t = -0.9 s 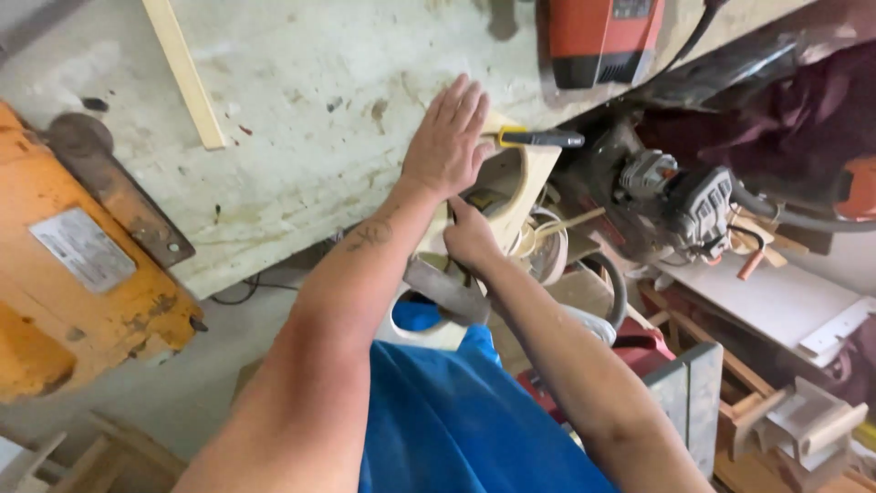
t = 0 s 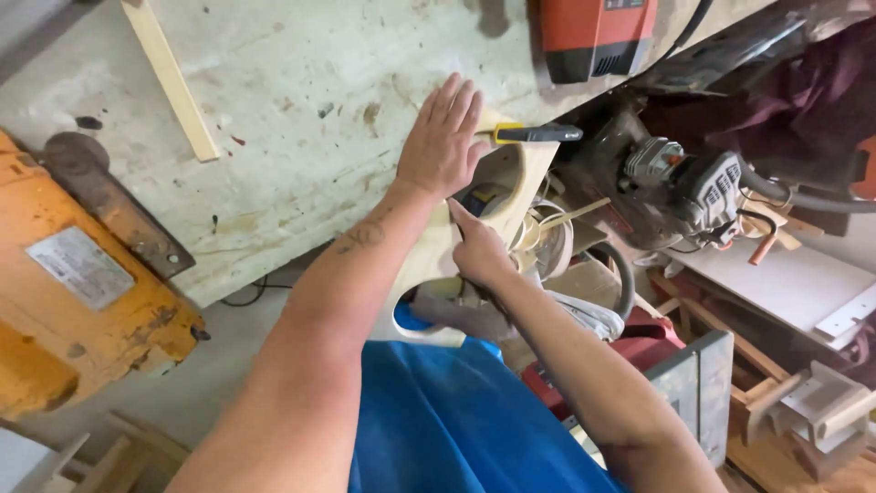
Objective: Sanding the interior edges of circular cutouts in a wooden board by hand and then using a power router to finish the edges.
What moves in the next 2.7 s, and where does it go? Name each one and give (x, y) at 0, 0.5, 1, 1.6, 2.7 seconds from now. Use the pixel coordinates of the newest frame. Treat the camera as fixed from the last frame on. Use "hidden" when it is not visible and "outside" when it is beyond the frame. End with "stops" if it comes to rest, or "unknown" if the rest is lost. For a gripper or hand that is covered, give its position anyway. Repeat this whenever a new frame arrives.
gray sandpaper strip: (463, 312) (466, 291) (469, 314) (453, 321) (452, 314)

